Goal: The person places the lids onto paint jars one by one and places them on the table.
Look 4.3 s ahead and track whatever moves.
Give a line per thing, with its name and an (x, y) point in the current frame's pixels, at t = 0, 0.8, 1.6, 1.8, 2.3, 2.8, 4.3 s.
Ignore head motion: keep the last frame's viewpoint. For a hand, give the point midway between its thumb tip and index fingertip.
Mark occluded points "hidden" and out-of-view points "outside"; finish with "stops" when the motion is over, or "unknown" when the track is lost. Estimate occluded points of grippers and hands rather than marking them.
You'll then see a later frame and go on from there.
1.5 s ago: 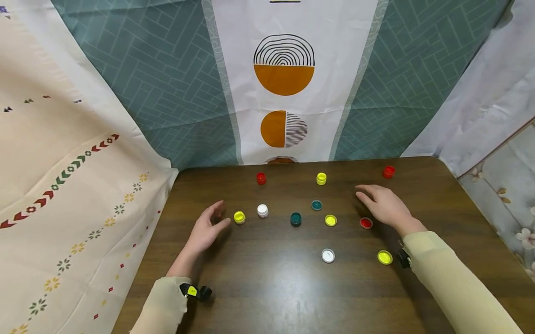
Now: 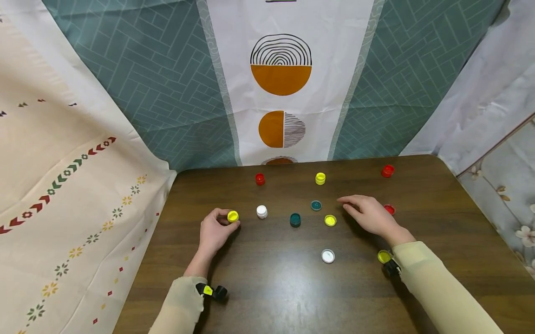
yellow paint jar: (233, 217) (253, 211) (263, 213) (263, 213) (270, 213) (281, 214) (283, 221)
yellow jar lid: (330, 221) (330, 221) (331, 221) (332, 220) (318, 195) (297, 203) (290, 217)
left hand: (232, 219) (253, 211) (261, 216) (261, 217) (269, 216) (279, 217) (282, 222)
right hand: (340, 204) (326, 217) (326, 223) (326, 219) (317, 198) (293, 204) (286, 218)

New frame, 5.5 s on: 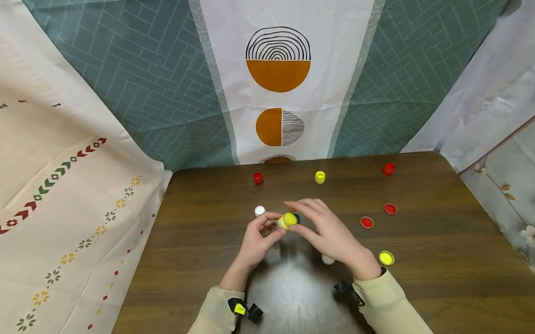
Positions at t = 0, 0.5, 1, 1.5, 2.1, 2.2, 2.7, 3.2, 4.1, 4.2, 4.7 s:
right hand: (285, 216) (289, 221) (287, 223) (287, 224) (289, 227) (289, 229) (293, 229) (290, 218) (287, 227) stops

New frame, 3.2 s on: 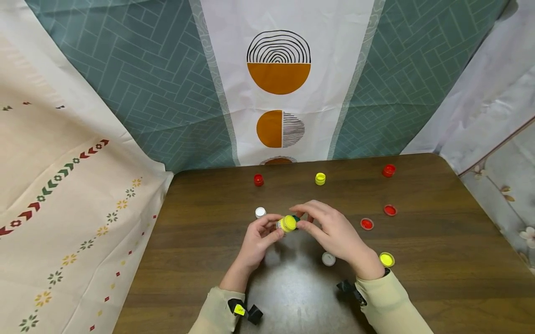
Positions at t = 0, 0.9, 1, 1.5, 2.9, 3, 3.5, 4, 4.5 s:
yellow paint jar: (284, 225) (286, 228) (286, 228) (285, 230) (278, 230) (279, 230) (280, 229) (281, 228) (257, 226)
yellow jar lid: (289, 223) (291, 225) (291, 225) (293, 226) (285, 227) (286, 227) (286, 225) (285, 227) (254, 223)
left hand: (283, 226) (283, 228) (283, 228) (286, 231) (278, 232) (280, 232) (279, 231) (283, 227) (258, 226)
right hand: (290, 219) (287, 227) (288, 228) (290, 230) (281, 228) (282, 228) (281, 227) (281, 226) (292, 220)

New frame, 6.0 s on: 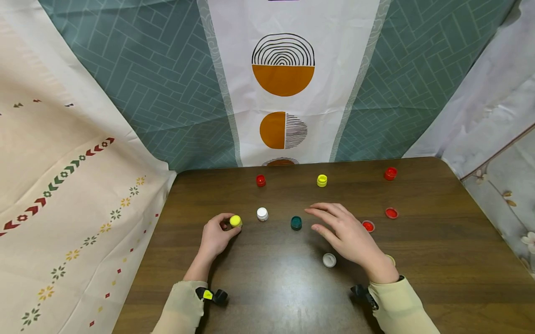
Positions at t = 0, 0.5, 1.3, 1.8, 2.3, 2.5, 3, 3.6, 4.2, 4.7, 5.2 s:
white paint jar: (262, 214) (262, 214) (262, 214) (262, 214) (263, 214) (263, 214) (265, 216) (268, 212) (268, 207) stops
left hand: (234, 223) (234, 223) (234, 221) (248, 209) (260, 215) (261, 214) (264, 217) (268, 213) (267, 207) (268, 209) (270, 211)
right hand: (307, 219) (307, 220) (309, 221) (317, 222) (319, 225) (318, 225) (317, 226) (317, 230) (318, 251) (322, 264) (324, 264)

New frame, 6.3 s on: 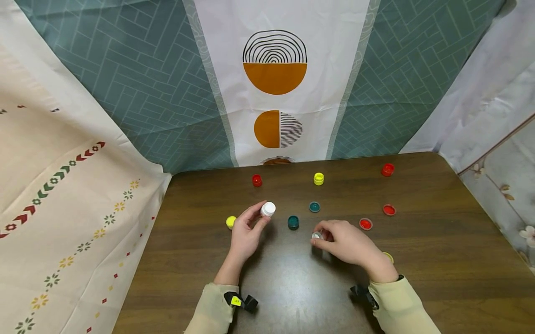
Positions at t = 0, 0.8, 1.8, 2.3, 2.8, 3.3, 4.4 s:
white paint jar: (268, 210) (269, 210) (276, 214) (279, 216) (282, 218) stops
white jar lid: (317, 237) (317, 216) (312, 208) (297, 212) (291, 215) (288, 218) (289, 220)
left hand: (266, 211) (266, 211) (274, 216) (276, 218) (280, 221) (281, 221) (282, 224)
right hand: (311, 239) (311, 217) (306, 208) (291, 214) (288, 215) (285, 218) (286, 223)

